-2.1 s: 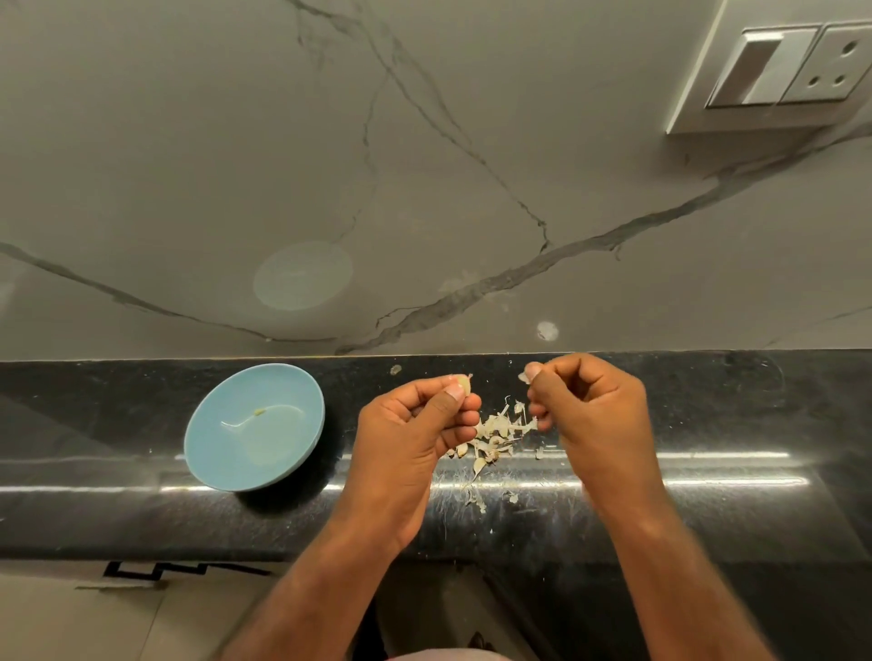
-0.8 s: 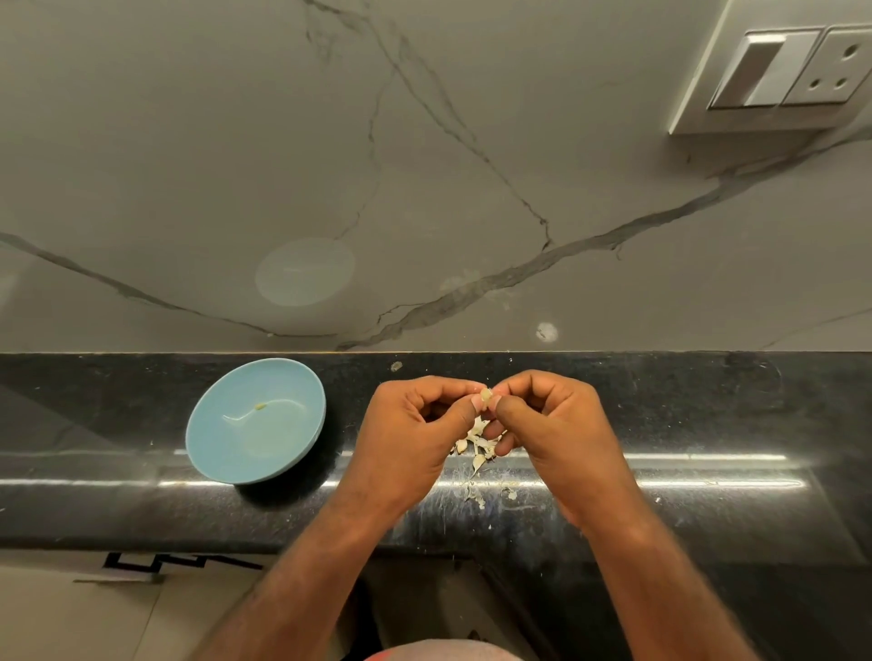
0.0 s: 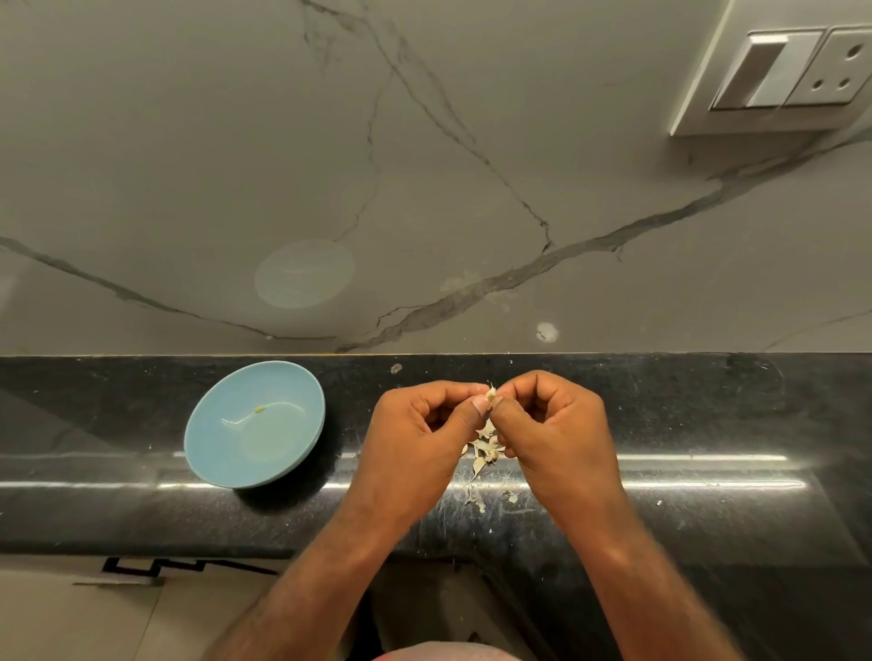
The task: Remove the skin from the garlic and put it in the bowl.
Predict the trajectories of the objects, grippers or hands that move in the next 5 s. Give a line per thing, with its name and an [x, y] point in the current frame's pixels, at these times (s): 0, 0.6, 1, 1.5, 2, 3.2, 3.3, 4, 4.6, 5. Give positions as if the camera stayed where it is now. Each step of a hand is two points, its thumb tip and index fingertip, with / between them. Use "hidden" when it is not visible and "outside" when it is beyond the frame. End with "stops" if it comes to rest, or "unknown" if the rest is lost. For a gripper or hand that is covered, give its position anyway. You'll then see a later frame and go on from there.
small garlic clove: [492, 397] [478, 383] [482, 388] [490, 400] [494, 402] [477, 386] [486, 393] [486, 408] [500, 414] [464, 408]
left hand: [483, 400]/[496, 386] [470, 389]/[481, 378] [477, 397]/[483, 382] [481, 399]/[488, 395] [486, 404]/[495, 399] [476, 397]/[475, 380] [487, 403]/[481, 386] [458, 398]/[467, 382] [451, 416]/[462, 419] [449, 434]/[450, 430]
right hand: [484, 397]/[491, 408] [533, 366]/[522, 393] [564, 370]/[549, 380] [494, 406]/[492, 401] [494, 405]/[500, 411] [547, 387]/[550, 338] [520, 383]/[517, 368] [496, 411]/[479, 402] [489, 418]/[488, 391] [514, 395]/[513, 394]

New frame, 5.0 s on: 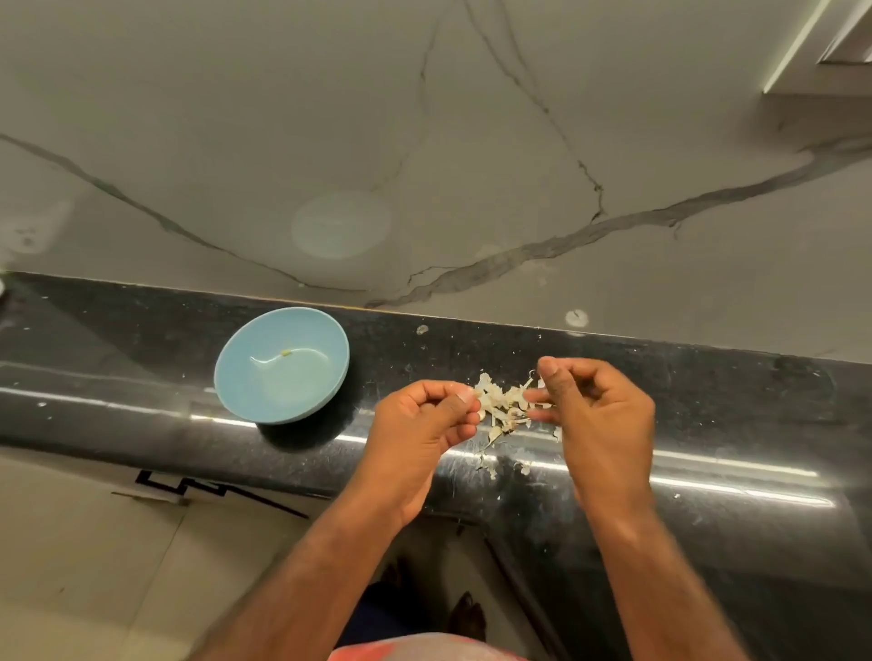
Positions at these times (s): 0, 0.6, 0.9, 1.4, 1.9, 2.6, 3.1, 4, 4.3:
small garlic clove: [486, 375] [443, 364] [381, 379] [271, 405] stops
plump garlic clove: [495, 433] [495, 433] [495, 433] [495, 433] [492, 436] [516, 411] [523, 394] [465, 325] [447, 313]
left hand: [471, 396]/[472, 393] [377, 384]/[397, 397] [388, 403]/[391, 410] [409, 408]/[426, 410] [437, 413]/[435, 429] [508, 409]/[517, 405] [519, 385]/[520, 389] [452, 318]/[470, 311] [432, 309]/[451, 297]
right hand: [543, 365]/[541, 364] [465, 314]/[419, 332] [345, 306]/[319, 327] [512, 371]/[493, 381] [487, 433]/[496, 438] [524, 412]/[515, 408] [519, 413]/[522, 381] [477, 326]/[462, 326] [494, 323]/[493, 306]

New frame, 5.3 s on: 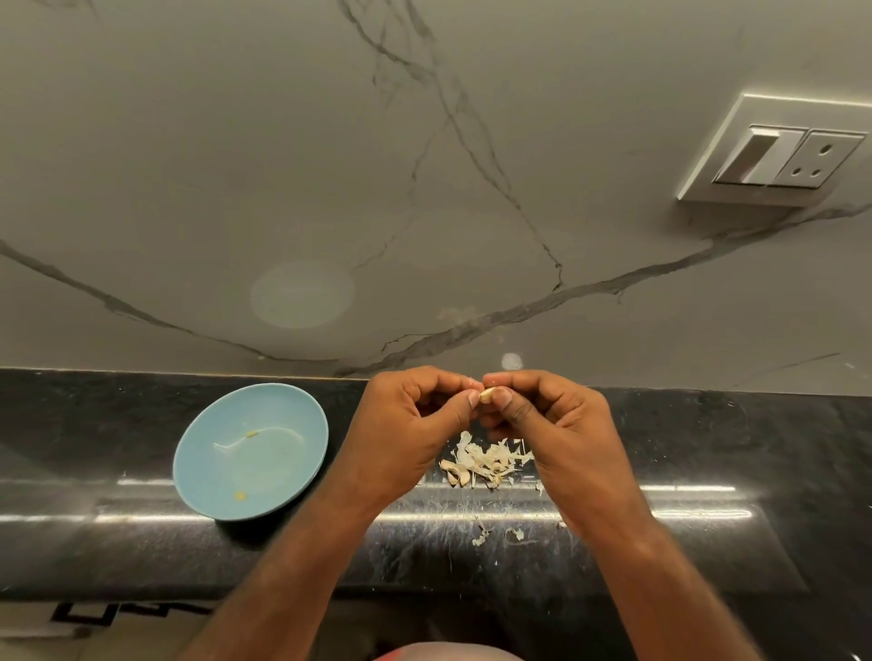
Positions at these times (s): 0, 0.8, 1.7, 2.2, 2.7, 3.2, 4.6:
left hand: [473, 394]/[484, 385] [489, 402]/[493, 398] [477, 401]/[480, 400] [450, 390]/[457, 396] [473, 394]/[480, 383] [478, 404]/[485, 408] [450, 396]/[460, 408]
right hand: [496, 396]/[485, 383] [499, 400]/[487, 381] [487, 408]/[469, 390] [501, 408]/[487, 385] [503, 406]/[495, 381] [499, 414]/[484, 393] [503, 407]/[492, 389]

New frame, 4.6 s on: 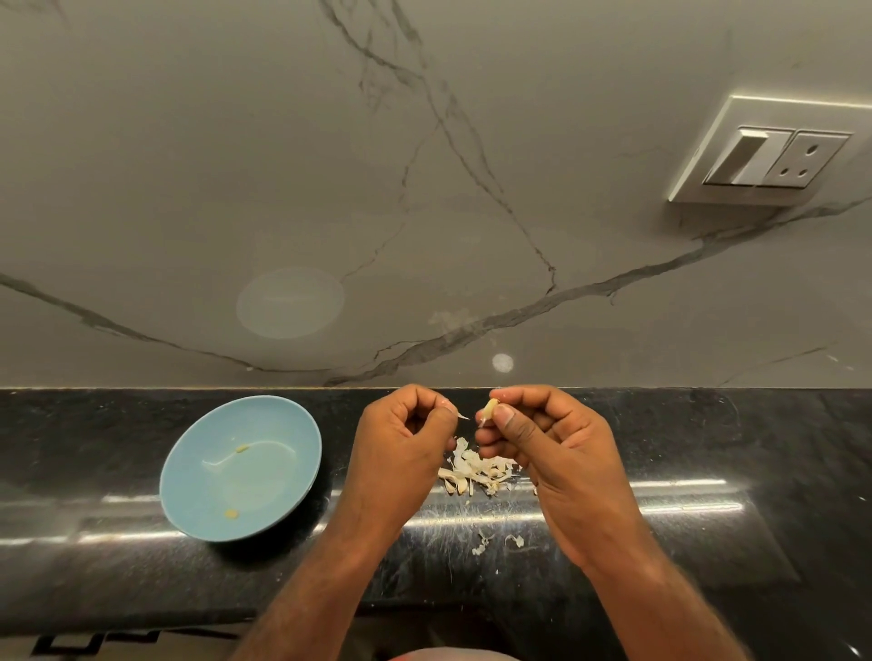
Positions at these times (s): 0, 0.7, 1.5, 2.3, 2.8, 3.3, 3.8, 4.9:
plump garlic clove: [489, 409] [482, 411] [488, 417] [490, 413] [457, 393] [474, 399] [483, 400] [476, 393]
left hand: [447, 406]/[458, 418] [479, 416]/[486, 403] [485, 425]/[494, 404] [489, 427]/[493, 402] [454, 404]/[468, 389] [469, 406]/[477, 392] [480, 408]/[489, 390] [477, 403]/[480, 385]
right hand: [503, 417]/[491, 398] [492, 416]/[485, 402] [498, 419]/[486, 419] [498, 413]/[491, 419] [509, 418]/[494, 425] [491, 405]/[487, 399] [489, 401]/[483, 403] [478, 393]/[474, 397]

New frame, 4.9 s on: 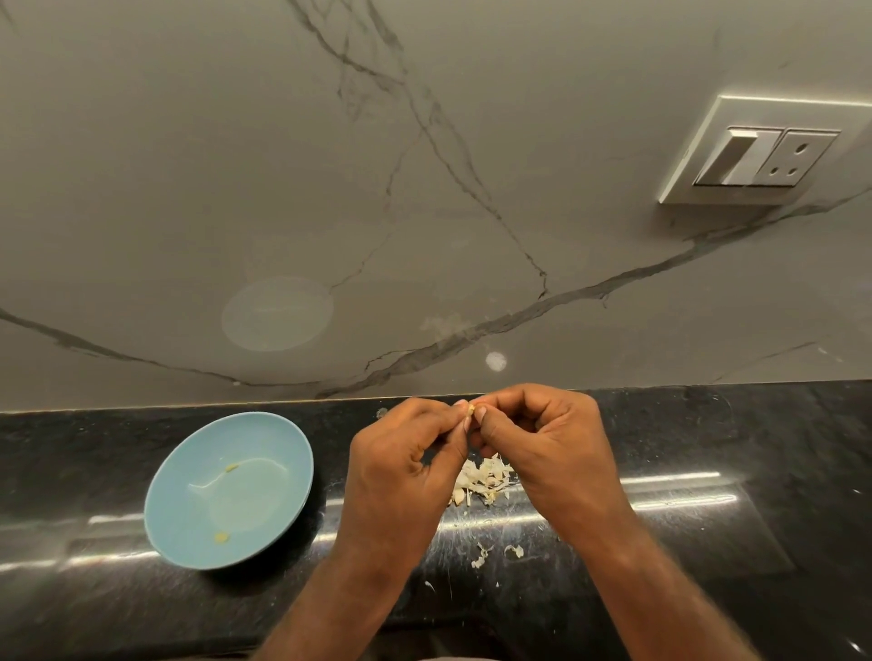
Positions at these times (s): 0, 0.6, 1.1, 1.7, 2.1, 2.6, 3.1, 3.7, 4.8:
plump garlic clove: [470, 409] [455, 392] [475, 404] [477, 405] [481, 427] [526, 431] [529, 462] [523, 420] [552, 403]
left hand: [471, 421]/[474, 401] [455, 398]/[467, 388] [479, 419]/[474, 400] [470, 413]/[477, 400] [476, 431]/[477, 438] [528, 439]/[527, 447] [533, 460]/[534, 470] [526, 420]/[524, 427] [489, 414]/[498, 407]
right hand: [471, 408]/[467, 413] [466, 419]/[473, 432] [483, 405]/[475, 396] [490, 410]/[478, 403] [493, 425]/[478, 416] [534, 428]/[513, 414] [533, 462]/[522, 451] [526, 428]/[520, 407] [560, 414]/[545, 384]

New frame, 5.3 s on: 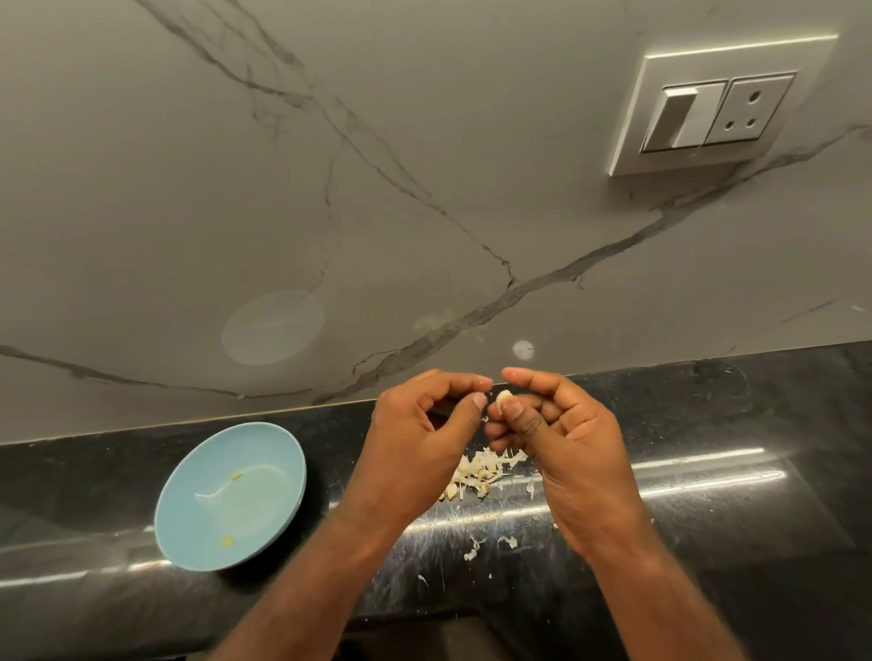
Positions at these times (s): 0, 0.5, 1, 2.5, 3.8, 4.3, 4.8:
plump garlic clove: [503, 398] [488, 403] [493, 406] [486, 414] [498, 399] [495, 408] [486, 408]
left hand: [479, 398]/[494, 385] [484, 402]/[491, 407] [491, 400]/[492, 405] [487, 413]/[495, 413] [472, 402]/[484, 386] [489, 412]/[496, 412] [481, 398]/[472, 440]
right hand: [506, 402]/[500, 380] [497, 416]/[489, 390] [500, 416]/[489, 395] [491, 424]/[484, 400] [506, 413]/[492, 380] [500, 418]/[490, 413] [486, 422]/[478, 417]

